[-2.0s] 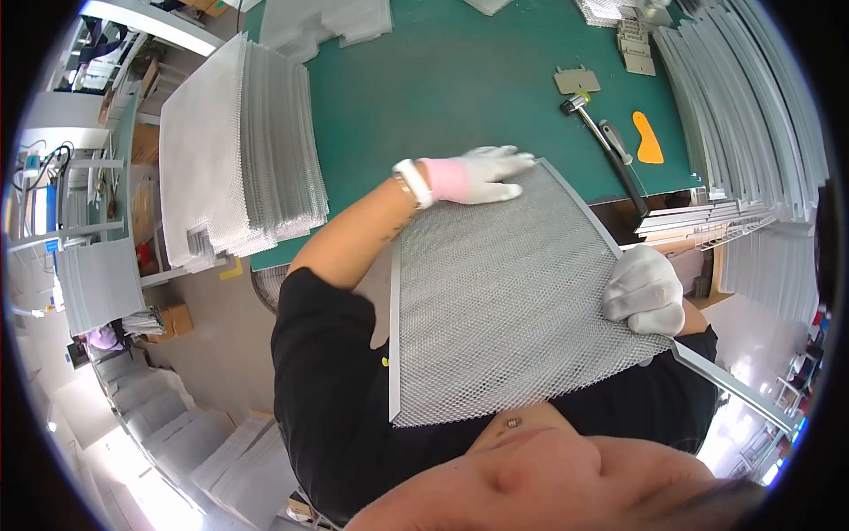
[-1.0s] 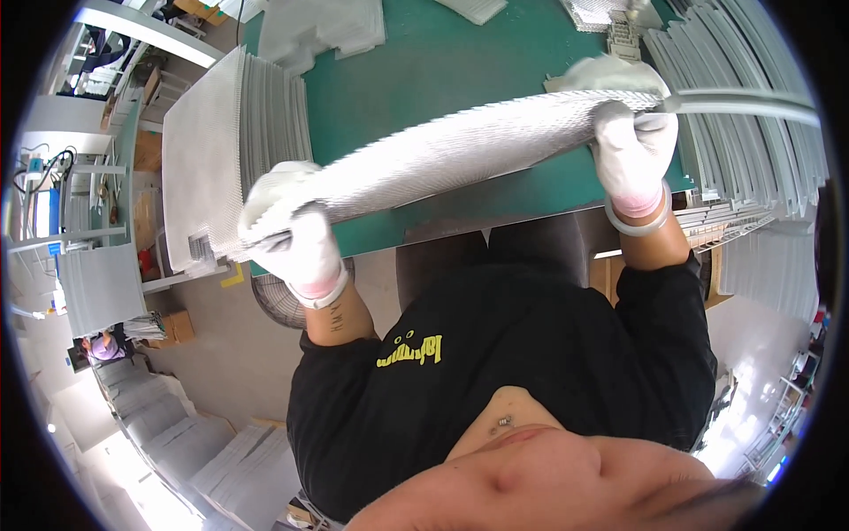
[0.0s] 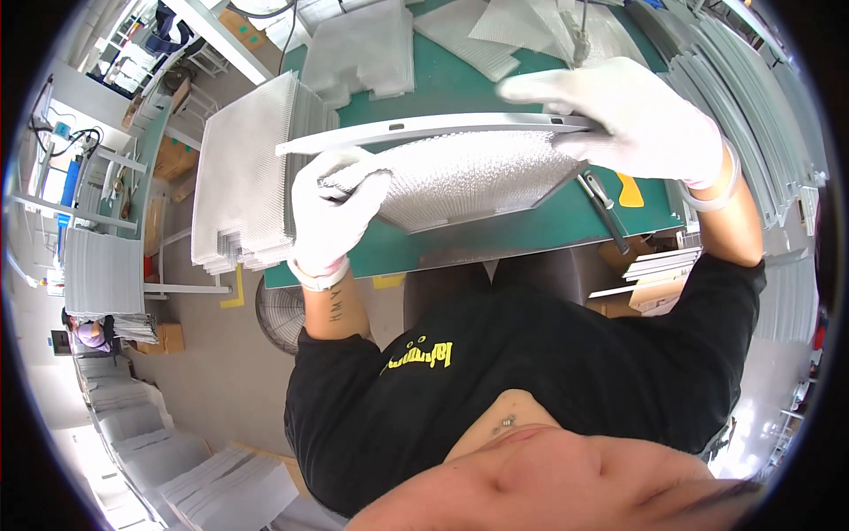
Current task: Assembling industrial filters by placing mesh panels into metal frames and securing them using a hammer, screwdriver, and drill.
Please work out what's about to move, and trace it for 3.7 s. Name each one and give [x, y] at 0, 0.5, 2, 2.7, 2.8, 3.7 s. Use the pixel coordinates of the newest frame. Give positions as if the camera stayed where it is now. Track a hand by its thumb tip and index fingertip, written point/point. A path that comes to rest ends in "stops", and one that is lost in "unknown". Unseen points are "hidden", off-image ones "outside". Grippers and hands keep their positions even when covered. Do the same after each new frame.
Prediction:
metal-framed mesh filter: [467, 170] [450, 183] [431, 181] [431, 187] [434, 187] [441, 133]
black-handled mallet: [601, 210] [601, 210] [601, 210] [601, 210] [601, 210] [585, 191]
left hand: [373, 176]/[368, 156] [391, 168]/[326, 139] [343, 149]/[321, 133] [343, 163]/[321, 149] [349, 159]/[323, 146] [559, 146]/[587, 138]
right hand: [569, 132]/[526, 100] [491, 147]/[437, 129] [397, 151]/[363, 126] [428, 133]/[410, 116] [425, 134]/[419, 117] [593, 210]/[599, 197]

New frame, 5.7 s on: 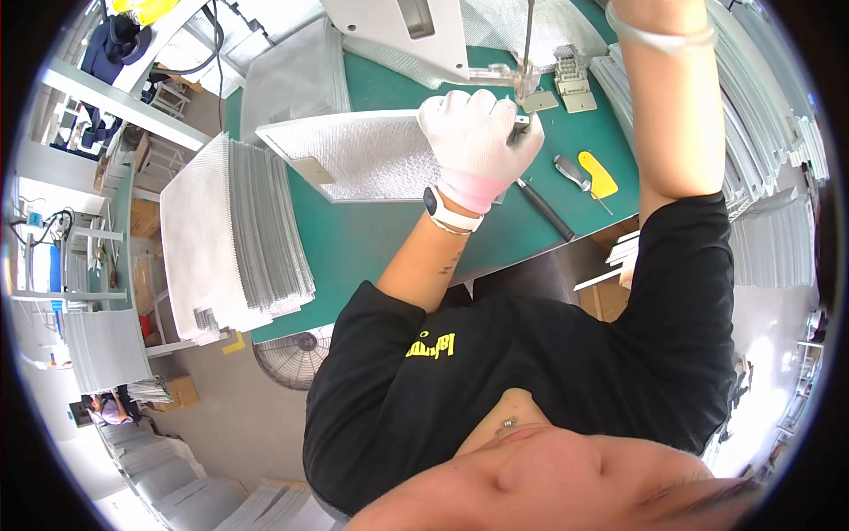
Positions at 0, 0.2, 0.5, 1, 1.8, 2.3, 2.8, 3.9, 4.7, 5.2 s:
metal-framed mesh filter: [387, 157] [386, 156] [385, 158] [382, 164] [374, 197] [408, 236] [451, 270] [499, 300] [411, 284] [444, 265]
drill with gray screw feeder: hidden [465, 11] [476, 14] [482, 12] [473, 112] [546, 99] [437, 153] [393, 238] [495, 219] hidden
left hand: [521, 117]/[511, 125] [523, 118]/[518, 120] [523, 127]/[524, 124] [525, 138]/[526, 127] [518, 144]/[507, 135] [469, 306]/[457, 307] [405, 235]/[377, 197] [472, 292]/[470, 267] [498, 295]/[492, 259] [433, 200]/[406, 194]

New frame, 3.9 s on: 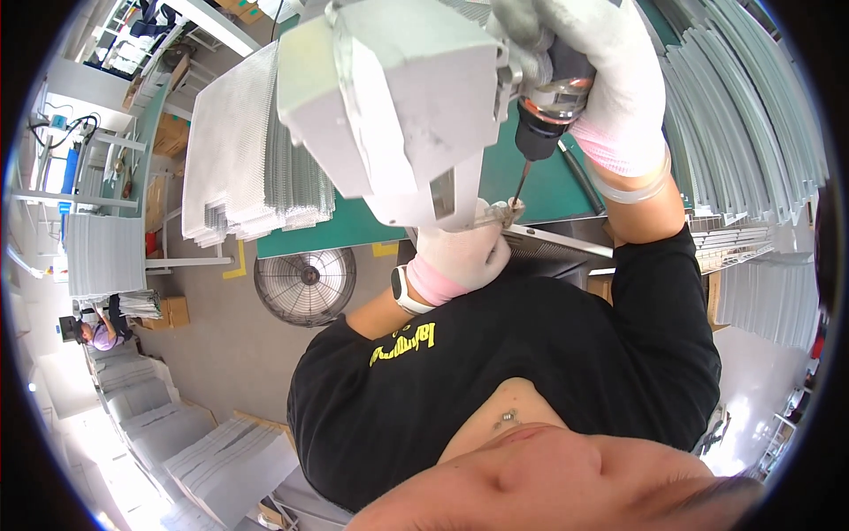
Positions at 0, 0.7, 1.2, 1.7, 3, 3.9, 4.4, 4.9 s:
metal-framed mesh filter: [524, 248] [439, 213] [478, 196] [500, 145] hidden hidden hidden hidden
drill with gray screw feeder: [464, 93] [557, 122] hidden hidden outside stops
notched metal mesh sheet: [353, 15] [353, 15] [353, 15] [353, 15] [353, 15] [353, 15] [353, 15] [368, 51]
left hand: [499, 235]/[503, 207] [525, 243]/[526, 204] [481, 128]/[455, 119] [505, 5]/[475, 1] [254, 182]/[226, 188] [230, 200]/[197, 176] [226, 230]/[194, 208] [306, 278]/[247, 236]
right hand: outside [560, 102]/[495, 46] unknown

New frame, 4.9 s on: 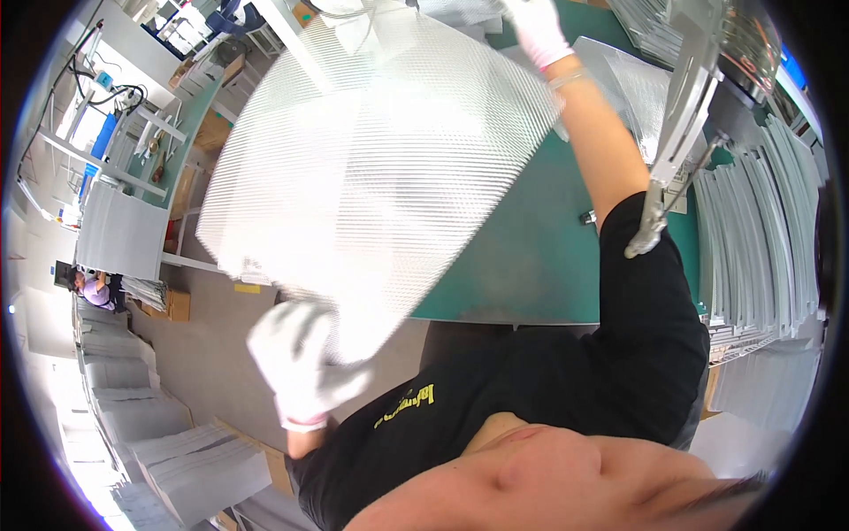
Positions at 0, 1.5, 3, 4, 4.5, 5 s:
notched metal mesh sheet: [325, 199] [505, 218] hidden hidden hidden hidden
notched metal mesh sheet: [444, 119] [513, 235] [538, 219] [538, 219] [538, 219] hidden
notched corrugated mesh sheet: [600, 81] [600, 81] [600, 81] [578, 88] [568, 92] [506, 210]
left hand: [373, 359]/[324, 313] [474, 284]/[431, 243] [477, 276]/[467, 249] [538, 66]/[547, 74] [534, 94]/[527, 69] [478, 256]/[436, 206]
right hand: outside [583, 272]/[580, 252] [619, 141]/[624, 111] [666, 121]/[671, 101] [655, 127]/[664, 107] [577, 252]/[582, 219]

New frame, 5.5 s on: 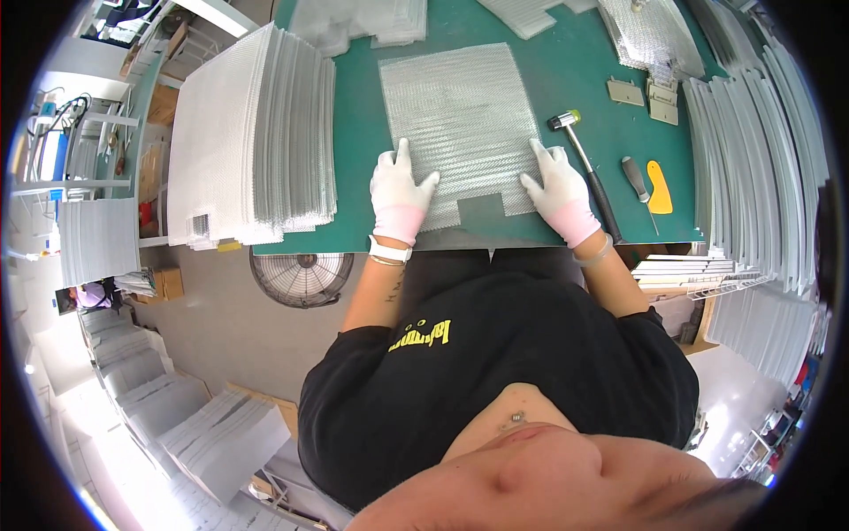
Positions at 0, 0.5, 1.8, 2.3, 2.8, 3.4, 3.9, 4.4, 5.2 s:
notched metal mesh sheet: [216, 135] [216, 135] [365, 119] [451, 109] [459, 131] [455, 130] [456, 127] [467, 128] [467, 128]
notched metal mesh sheet: hidden hidden [215, 135] [215, 135] [215, 135] [215, 135] [215, 135] [215, 135] [465, 13]
left hand: [436, 175]/[401, 140] [437, 178]/[402, 142] [308, 176]/[329, 121] [428, 177]/[381, 132] [438, 177]/[407, 138] [436, 176]/[405, 140] [434, 177]/[403, 143] [426, 178]/[406, 140] [514, 151]/[501, 107]
right hand: [525, 177]/[535, 140] [527, 177]/[535, 142] [521, 176]/[498, 169] [534, 171]/[552, 114] [526, 175]/[542, 126] [523, 172]/[531, 138] [520, 172]/[529, 140] [543, 147]/[547, 130] [526, 158]/[586, 98]

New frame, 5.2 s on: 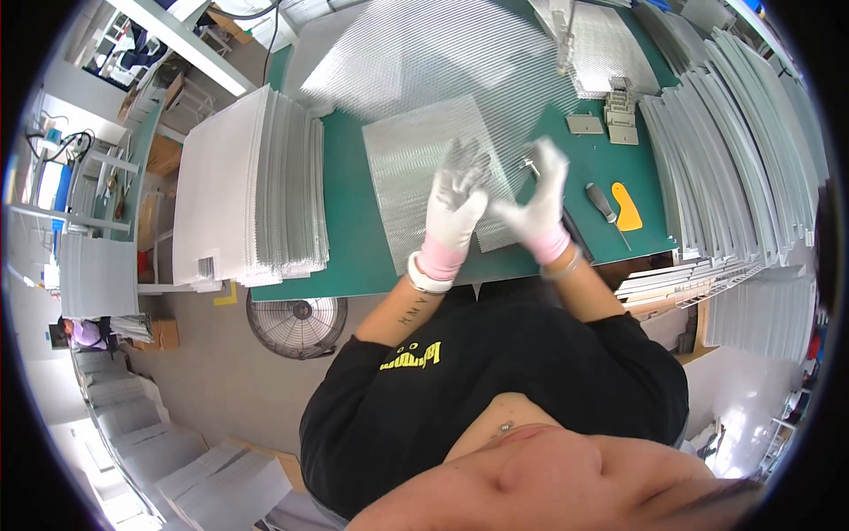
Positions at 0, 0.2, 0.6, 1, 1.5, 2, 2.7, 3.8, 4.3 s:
notched metal mesh sheet: [431, 73] [404, 118] [435, 168] [435, 179] [440, 181] [448, 200] stops
gray plastic latch handle: [584, 123] [584, 123] [584, 123] [584, 123] [584, 123] [588, 135] [467, 307] [465, 299] [462, 293]
left hand: [482, 191]/[469, 153] [428, 204]/[418, 177] [425, 234]/[379, 196] [425, 233]/[388, 198] [419, 228]/[395, 186] [454, 304]/[454, 289] [435, 282]/[446, 279] [454, 286]/[464, 287] [453, 296]/[464, 290]
right hand: [496, 196]/[543, 134] [515, 210]/[550, 148] [502, 200]/[521, 148] [495, 204]/[506, 166] [546, 144]/[542, 132] [594, 131]/[588, 117] [475, 300]/[467, 292] [493, 271]/[486, 273] [488, 277]/[479, 275]

